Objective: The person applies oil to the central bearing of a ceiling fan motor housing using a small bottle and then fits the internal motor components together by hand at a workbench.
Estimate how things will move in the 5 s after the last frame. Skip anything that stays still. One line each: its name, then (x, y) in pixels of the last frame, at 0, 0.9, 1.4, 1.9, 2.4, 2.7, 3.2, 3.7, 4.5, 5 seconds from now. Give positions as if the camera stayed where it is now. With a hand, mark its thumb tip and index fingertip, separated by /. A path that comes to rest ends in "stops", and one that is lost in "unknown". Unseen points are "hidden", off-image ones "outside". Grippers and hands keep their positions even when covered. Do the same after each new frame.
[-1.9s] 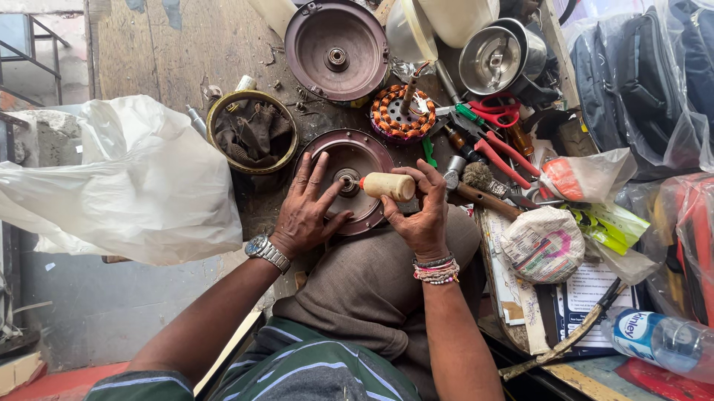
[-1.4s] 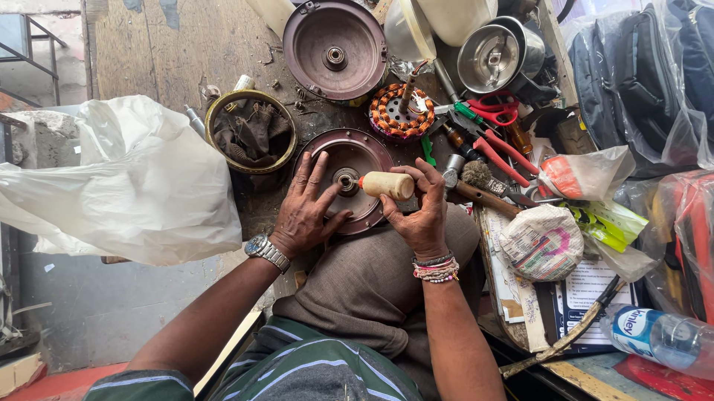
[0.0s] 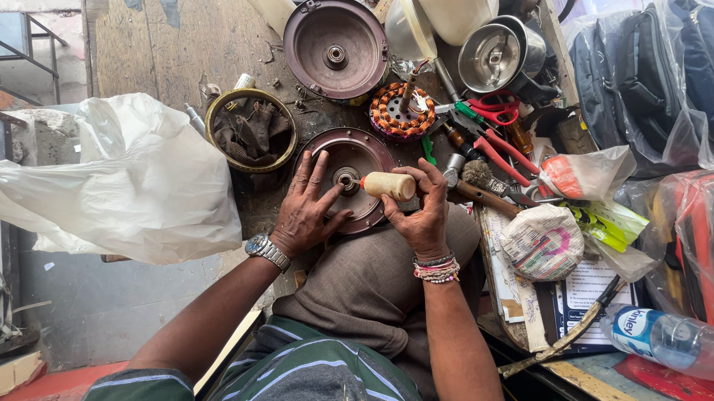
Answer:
small oil bottle with red cap: (389, 185) (389, 186) (405, 177) (440, 170) (392, 188) (390, 189) stops
right hand: (383, 197)/(419, 162) (382, 196)/(420, 162) (410, 188)/(453, 157) (451, 181)/(478, 159) (387, 199)/(428, 165) (384, 201)/(422, 167) stops

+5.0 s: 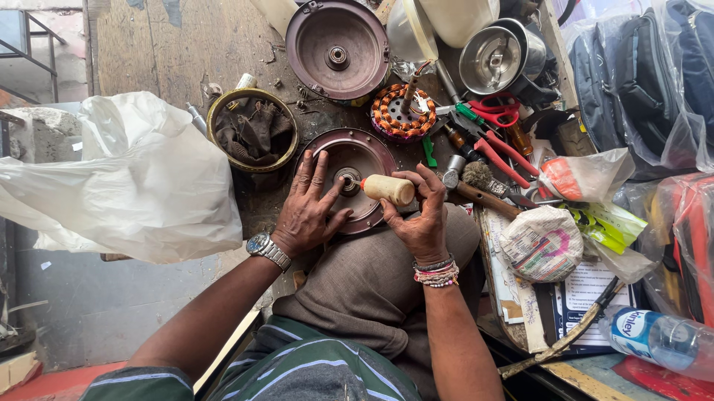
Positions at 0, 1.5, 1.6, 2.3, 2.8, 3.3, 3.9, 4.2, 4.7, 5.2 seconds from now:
small oil bottle with red cap: (387, 189) (465, 161) (503, 151) (516, 130) stops
maroon fan motor cover with flat rim and bearing: (346, 182) (350, 181) (350, 180) (349, 180) (348, 178) (349, 178) (346, 180) (342, 181) (354, 189) (344, 204)
left hand: (350, 211)/(343, 177) (352, 210)/(345, 180) (352, 211)/(345, 181) (352, 209)/(345, 176) (349, 208)/(345, 176) (349, 208)/(345, 181) (349, 209)/(348, 180) (351, 198)/(343, 183) (306, 162)/(356, 204) (281, 171)/(337, 230)
right hand: (381, 201)/(417, 166) (468, 181)/(477, 151) (489, 166)/(518, 141) (509, 144)/(535, 115) (392, 175)/(411, 162) (386, 184)/(392, 177) (380, 190)/(390, 168) (376, 197)/(382, 175) (359, 245)/(398, 157) (343, 255)/(379, 158)

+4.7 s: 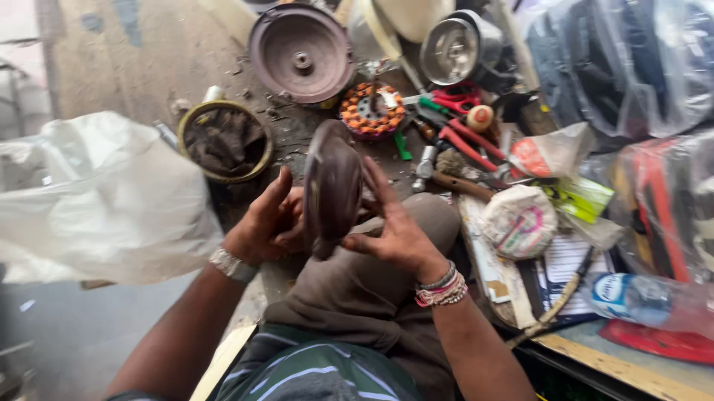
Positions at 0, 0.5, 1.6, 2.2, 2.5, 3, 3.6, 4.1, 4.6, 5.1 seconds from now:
maroon fan motor cover with flat rim and bearing: (332, 188) (323, 203) (304, 158) (304, 160) (305, 164) (329, 183) stops
left hand: (283, 166)/(336, 203) (257, 176)/(319, 229) (223, 154)/(287, 193) (224, 152)/(292, 192) (228, 152)/(293, 193) (278, 164)/(333, 192) (289, 167)/(340, 191) stops
right hand: (342, 242)/(372, 153) (326, 252)/(352, 154) (357, 249)/(347, 235) (359, 247)/(349, 235) (360, 249)/(350, 235) (363, 243)/(353, 231) (367, 244)/(358, 227) stops

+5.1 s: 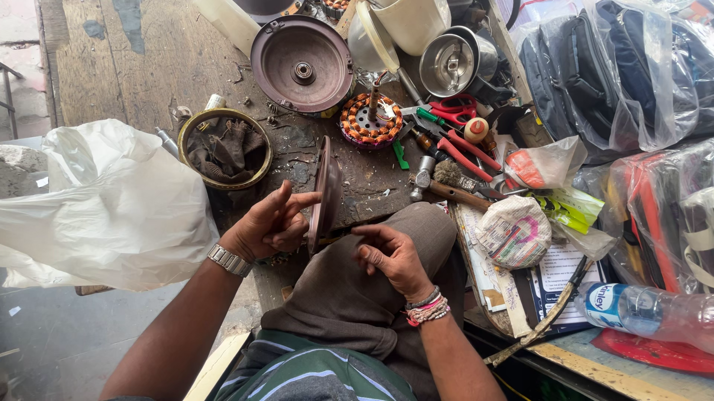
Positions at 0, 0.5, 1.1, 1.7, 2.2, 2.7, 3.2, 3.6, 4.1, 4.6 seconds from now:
small oil bottle with red cap: (475, 130) (475, 130) (475, 130) (475, 130) (475, 130) (475, 130) (490, 131) (381, 195) (364, 201) (362, 202)
left hand: (283, 181)/(330, 198) (307, 187)/(327, 208) (280, 175)/(269, 158) (221, 163)/(217, 167) (237, 173)/(236, 172) (241, 173)/(233, 173) (234, 166)/(236, 166) (308, 210)/(300, 181) (322, 224)/(308, 189) (323, 226)/(316, 197)
right hand: (363, 249)/(355, 231) (358, 235)/(355, 209) (366, 210)/(383, 183) (357, 227)/(372, 199) (353, 226)/(362, 201) (468, 155)/(504, 137) (479, 133)/(505, 127) (369, 203)/(394, 178) (355, 211)/(378, 180) (352, 213)/(376, 182)

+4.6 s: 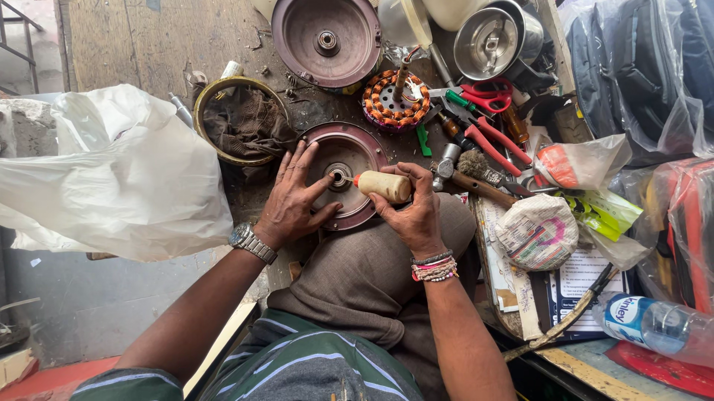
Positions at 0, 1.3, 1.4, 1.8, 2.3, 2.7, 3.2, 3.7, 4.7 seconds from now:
small oil bottle with red cap: (383, 186) (392, 181) (411, 174) (432, 162) (406, 181) (387, 192) (380, 190) stops
right hand: (370, 196)/(399, 166) (384, 192)/(421, 158) (410, 177)/(437, 154) (449, 170)/(447, 162) (395, 193)/(427, 166) (374, 204)/(407, 170) (368, 202)/(397, 170) (367, 203)/(396, 169) (368, 203)/(402, 169)

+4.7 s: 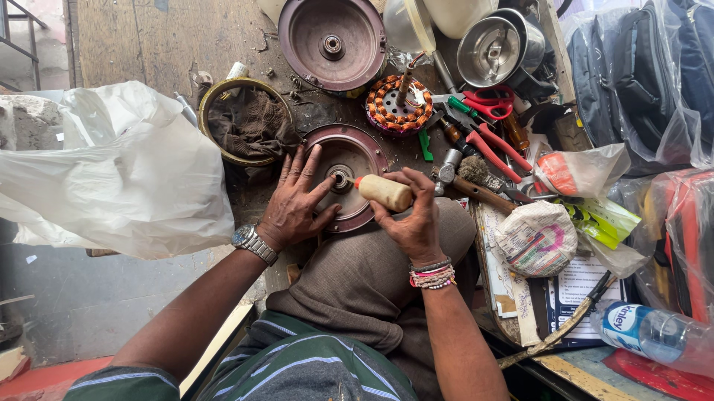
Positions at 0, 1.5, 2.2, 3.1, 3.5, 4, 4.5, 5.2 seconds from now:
small oil bottle with red cap: (384, 193) (568, 142) (532, 142) (532, 151) stops
maroon fan motor cover with flat rim and bearing: (338, 178) (341, 176) (340, 176) (340, 175) (338, 177) (337, 176) (333, 190) (346, 191)
dirty brown rag: (251, 126) (251, 126) (251, 126) (251, 126) (251, 126) (251, 126) (251, 126) (247, 111)
left hand: (339, 208)/(336, 177) (339, 206)/(336, 178) (338, 205)/(335, 178) (337, 204)/(335, 176) (336, 205)/(334, 179) (333, 202)/(322, 164) (297, 175)/(266, 138) (259, 128)/(255, 128)
right hand: (371, 204)/(406, 171) (547, 148)/(582, 134) (523, 144)/(557, 125) (522, 161)/(542, 137) (463, 173)/(471, 170) (370, 186)/(375, 174) (355, 232)/(347, 218) (382, 232)/(378, 213)

